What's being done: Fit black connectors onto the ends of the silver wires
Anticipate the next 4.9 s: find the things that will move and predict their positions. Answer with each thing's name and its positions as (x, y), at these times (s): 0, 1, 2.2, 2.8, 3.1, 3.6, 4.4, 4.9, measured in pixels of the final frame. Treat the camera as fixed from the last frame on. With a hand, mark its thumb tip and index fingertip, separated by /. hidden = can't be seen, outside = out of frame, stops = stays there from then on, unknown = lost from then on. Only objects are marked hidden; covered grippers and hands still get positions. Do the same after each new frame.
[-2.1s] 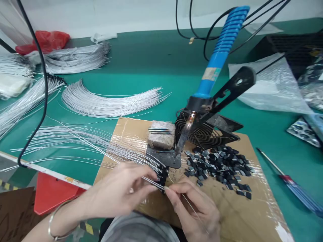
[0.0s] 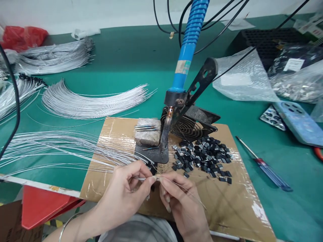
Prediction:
thin solder wire: (184, 190) (184, 189) (182, 190) (182, 188) (183, 188) (184, 186) (182, 191) (211, 195)
left hand: (154, 176)/(151, 186) (152, 174)/(151, 183) (154, 173)/(153, 184) (154, 172)/(152, 182) (153, 173)/(151, 183) (153, 175)/(152, 184) (155, 172)/(155, 182) (152, 169)/(154, 174)
right hand: (162, 179)/(156, 183) (164, 179)/(159, 178) (165, 176)/(159, 177) (161, 178)/(159, 176) (162, 178)/(158, 177) (165, 177)/(162, 179) (163, 177)/(159, 176) (190, 177)/(192, 175)

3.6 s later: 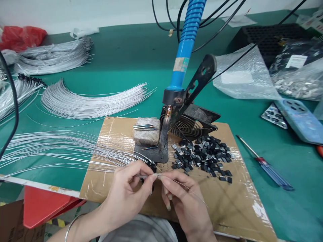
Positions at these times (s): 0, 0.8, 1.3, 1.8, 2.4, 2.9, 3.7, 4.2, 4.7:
small bunch of silver wires: (96, 167) (97, 168) (97, 168) (96, 167) (98, 165) (99, 165) (101, 165) (100, 163) (101, 155)
thin solder wire: (184, 186) (182, 191) (211, 195) (208, 193) (190, 189) (191, 188) (189, 189) (191, 195) (190, 192)
small black connector: hidden hidden (187, 174) (184, 172) (162, 174) (164, 174) (163, 175) (164, 174) (159, 164)
left hand: (152, 175)/(151, 184) (154, 172)/(154, 182) (152, 169)/(153, 174) (151, 169)/(153, 174) (155, 172)/(155, 179) (156, 171)/(155, 178) (158, 173)/(157, 180) (159, 171)/(157, 178) (155, 164)/(154, 170)
right hand: (164, 178)/(161, 179) (163, 177)/(158, 176) (190, 176)/(192, 175) (186, 177)/(185, 173) (164, 170)/(164, 172) (166, 169)/(166, 171) (164, 171)/(162, 172) (174, 170)/(164, 167) (176, 174)/(178, 187)

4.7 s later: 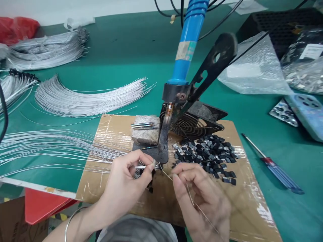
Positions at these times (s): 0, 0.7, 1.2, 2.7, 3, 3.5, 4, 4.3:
small bunch of silver wires: (95, 157) (98, 149) stops
thin solder wire: (191, 197) (193, 183) stops
small black connector: (158, 166) (160, 154) stops
left hand: (153, 166)/(153, 172) (155, 153)/(155, 157) (155, 151)/(155, 156) (154, 153)/(153, 159) stops
right hand: (176, 178)/(178, 191) (174, 161)/(179, 177) stops

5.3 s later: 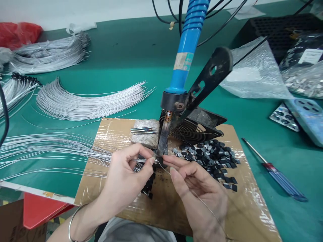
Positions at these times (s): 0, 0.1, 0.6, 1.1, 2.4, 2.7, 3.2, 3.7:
thin solder wire: (192, 191) (191, 191) (191, 192) (191, 191) (186, 191) stops
right hand: (171, 169)/(176, 184) (171, 168)/(176, 183) (171, 168)/(175, 184) (171, 167)/(175, 183) (167, 171)/(172, 184) (167, 170)/(171, 183) (167, 170)/(170, 181) (167, 171)/(171, 185)

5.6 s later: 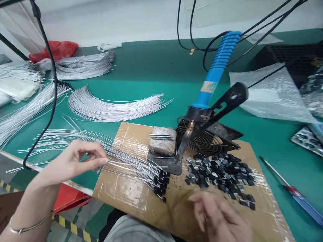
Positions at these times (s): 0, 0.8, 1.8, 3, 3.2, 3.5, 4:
small bunch of silver wires: (96, 151) (112, 173) (113, 161) (114, 162) stops
thin solder wire: hidden (198, 208) (197, 216) (199, 204) (199, 204) (201, 204) (202, 200)
left hand: (106, 162)/(102, 168) (117, 177)/(113, 184) (168, 186)/(163, 196) (167, 180)/(163, 190) (167, 182)/(162, 192) stops

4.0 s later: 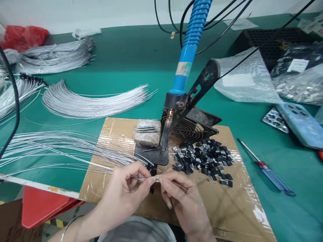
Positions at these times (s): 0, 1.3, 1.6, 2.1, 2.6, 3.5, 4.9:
small bunch of silver wires: (95, 165) (94, 172) (95, 172) (95, 170) (95, 169) (96, 170) (97, 171)
thin solder wire: (184, 189) (186, 193) (184, 192) (185, 193) (188, 192) (187, 191) (194, 205)
left hand: (154, 176)/(149, 188) (155, 172)/(150, 184) (153, 172)/(151, 183) (152, 175)/(152, 185) (151, 177)/(153, 186) (150, 176)/(152, 186) (152, 171)/(155, 176)
right hand: (163, 179)/(158, 182) (177, 172)/(159, 171) (160, 178)/(157, 174) (161, 179)/(158, 176) (163, 180)/(160, 181) (165, 176)/(159, 178) (177, 172)/(176, 168)

